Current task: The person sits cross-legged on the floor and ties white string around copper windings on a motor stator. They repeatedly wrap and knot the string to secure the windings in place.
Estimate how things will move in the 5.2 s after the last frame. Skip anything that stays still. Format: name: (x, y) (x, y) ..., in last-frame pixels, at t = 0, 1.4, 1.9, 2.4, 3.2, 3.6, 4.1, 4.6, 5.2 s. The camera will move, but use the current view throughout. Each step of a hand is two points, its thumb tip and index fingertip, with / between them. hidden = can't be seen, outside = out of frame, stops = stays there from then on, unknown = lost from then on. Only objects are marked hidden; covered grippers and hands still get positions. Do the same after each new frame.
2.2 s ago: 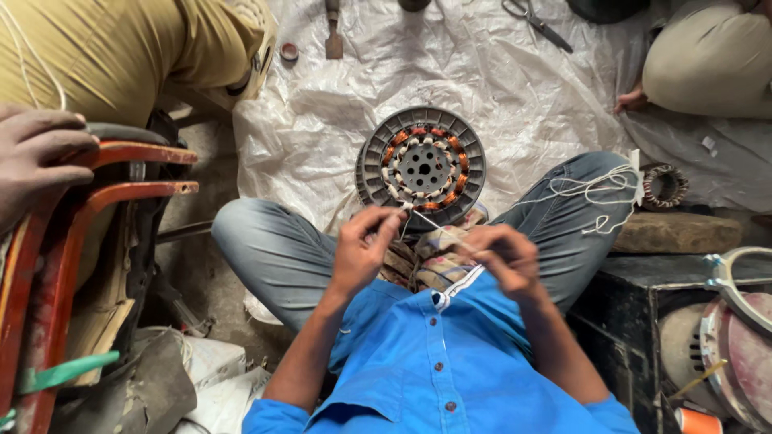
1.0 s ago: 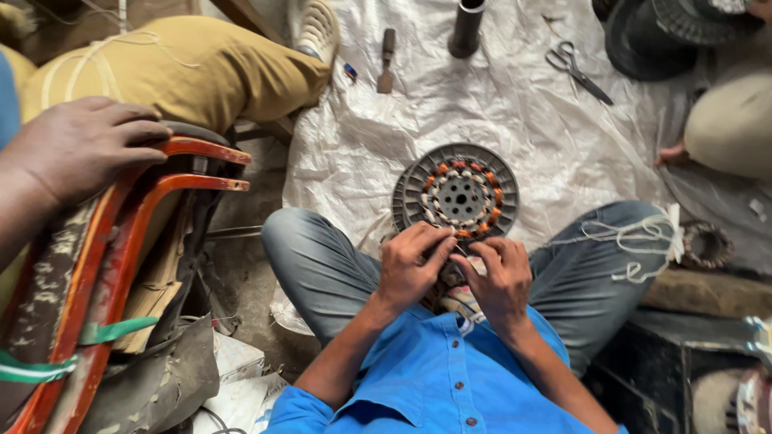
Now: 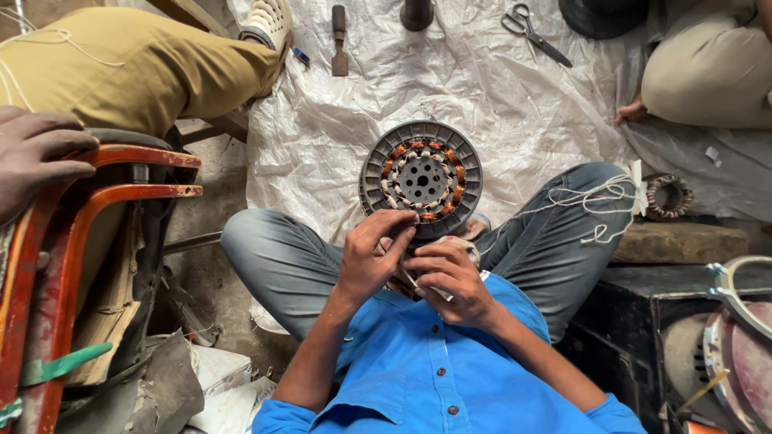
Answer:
white string: (408, 272) (413, 239) (412, 247) (412, 249) (410, 253) (408, 253) (414, 251) (417, 271) (425, 267)
left hand: (413, 231)/(412, 213) (407, 224)/(409, 204) (410, 222)/(415, 206) (410, 219)/(411, 207) (404, 219)/(408, 206) (405, 219)/(408, 206) (406, 215)/(406, 203) (420, 277)/(432, 264) (405, 282)/(397, 254)
right hand: (417, 289)/(419, 283) (413, 319)/(414, 313) (405, 322)/(406, 320) (406, 318)/(409, 317) (422, 326)/(426, 328) (416, 325)/(420, 327) (425, 335)/(431, 329) (428, 335)/(428, 328) (440, 278)/(439, 269)

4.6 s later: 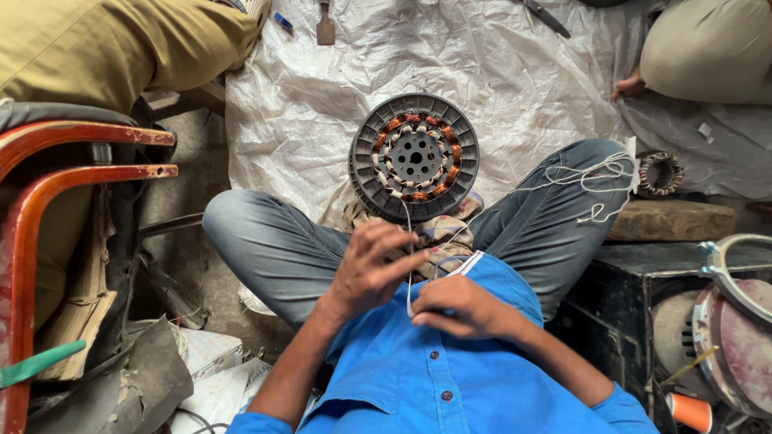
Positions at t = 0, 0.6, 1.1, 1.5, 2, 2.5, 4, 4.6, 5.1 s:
white string: (410, 259) (418, 255) (412, 219) (479, 236) (445, 237) (356, 219) (405, 225) (415, 246) (442, 243)
left hand: (413, 265)/(425, 252) (398, 272)/(389, 243) (321, 240)/(326, 238) (409, 286)/(411, 255) (286, 213)/(269, 201) (184, 214)/(208, 210) (331, 212)/(310, 194) (373, 261)/(377, 263) (422, 298)/(405, 298)
right hand: (422, 323)/(421, 316) (434, 265)/(433, 256) (516, 196)/(518, 190) (415, 284)/(413, 275) (461, 239)/(462, 232) (470, 227)/(472, 218) (445, 248)/(449, 238) (466, 236)/(462, 221) (485, 199)/(486, 184)

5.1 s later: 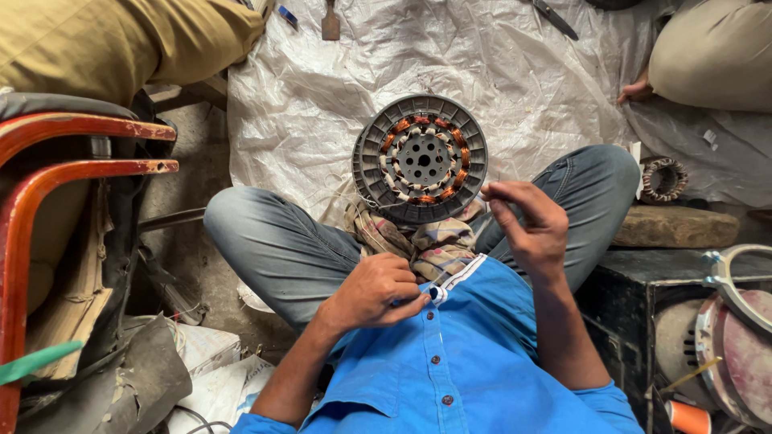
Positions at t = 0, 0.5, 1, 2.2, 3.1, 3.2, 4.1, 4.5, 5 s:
white string: (449, 247) (427, 245) (423, 234) (403, 202) (408, 202) (409, 203) (398, 230) (490, 212) (518, 226)
left hand: (427, 301)/(409, 301) (407, 257)/(416, 237) (419, 234)/(415, 221) (399, 215)/(385, 200) (406, 218)/(406, 206) (407, 217)/(404, 207) (417, 320)/(427, 304) (375, 225)/(395, 229) (401, 245)/(410, 243)
right hand: (494, 203)/(496, 188) (464, 222)/(462, 200) (448, 240)/(434, 232) (440, 197)/(446, 196) (427, 192)/(430, 186) (427, 197)/(430, 184) (435, 276)/(419, 262) (655, 190)/(639, 197) (469, 254)/(460, 244)

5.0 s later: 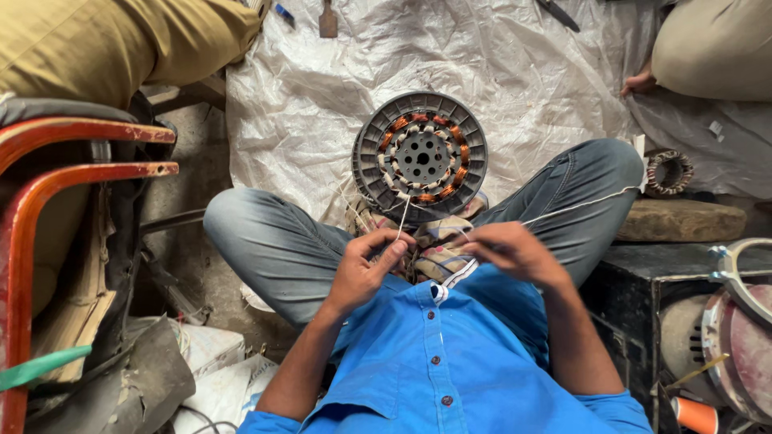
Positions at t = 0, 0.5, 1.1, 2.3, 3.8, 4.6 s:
white string: (521, 224) (473, 200) (479, 190) (529, 183) (565, 253) (565, 258)
left hand: (403, 244)/(413, 242) (412, 247)/(420, 242) (411, 245)/(417, 241) (405, 247)/(411, 241) (408, 245)/(415, 236) (396, 216)/(400, 204)
right hand: (472, 252)/(463, 242) (474, 228)/(480, 200) (499, 203)/(527, 142) (618, 161)/(670, 141) (433, 292)/(442, 274) (403, 259)/(407, 250)

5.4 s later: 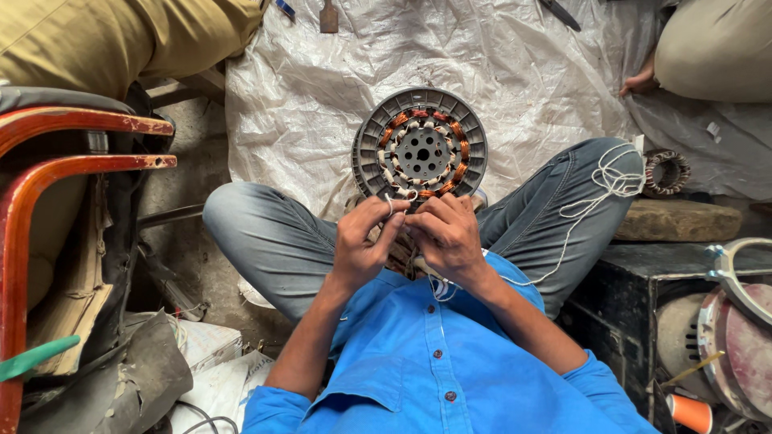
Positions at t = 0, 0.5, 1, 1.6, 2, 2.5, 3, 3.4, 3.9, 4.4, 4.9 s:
left hand: (402, 215)/(404, 202) (401, 213)/(405, 195) (414, 219)/(413, 202) (409, 241)/(414, 241) (414, 265)/(411, 259) (412, 209)/(418, 191) (400, 204)/(407, 186) (406, 205)/(409, 186) (405, 202)/(408, 188) (405, 203)/(406, 190) (401, 222)/(414, 208)
right hand: (408, 231)/(406, 222) (406, 268)/(400, 257) (422, 315)/(423, 313) (422, 320)/(424, 314) (414, 230)/(412, 224) (403, 238)/(401, 229) (398, 247)/(393, 239) (411, 251)/(406, 244) (409, 272)/(410, 270) (406, 277)/(408, 275) (405, 301)/(402, 294)

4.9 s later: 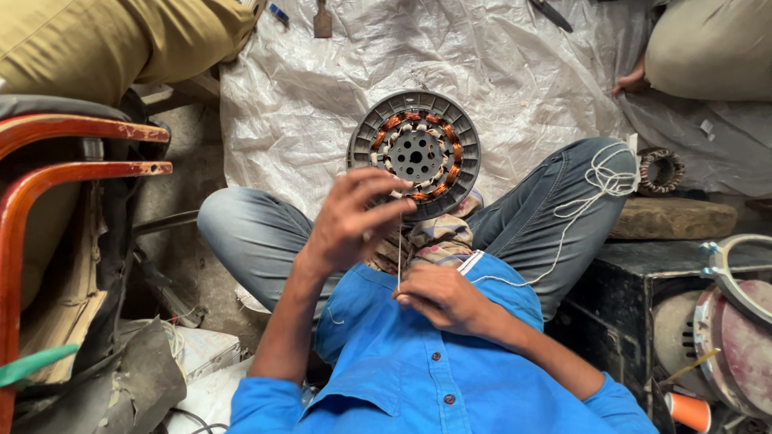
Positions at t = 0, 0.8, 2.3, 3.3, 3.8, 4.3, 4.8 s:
white string: (558, 251) (552, 247) (524, 232) (395, 201) (356, 209) (408, 243) (385, 260)
left hand: (395, 223)/(408, 209) (404, 288)/(402, 245) (395, 266)/(397, 247) (259, 204)/(224, 185) (238, 204)/(253, 204) (396, 251)/(396, 237) (341, 289)/(343, 290)
right hand: (401, 303)/(398, 296) (407, 279)/(403, 264) (410, 258)/(411, 245) (462, 217)/(466, 209) (451, 214)/(455, 205) (430, 249)/(433, 236) (492, 194)/(497, 182)

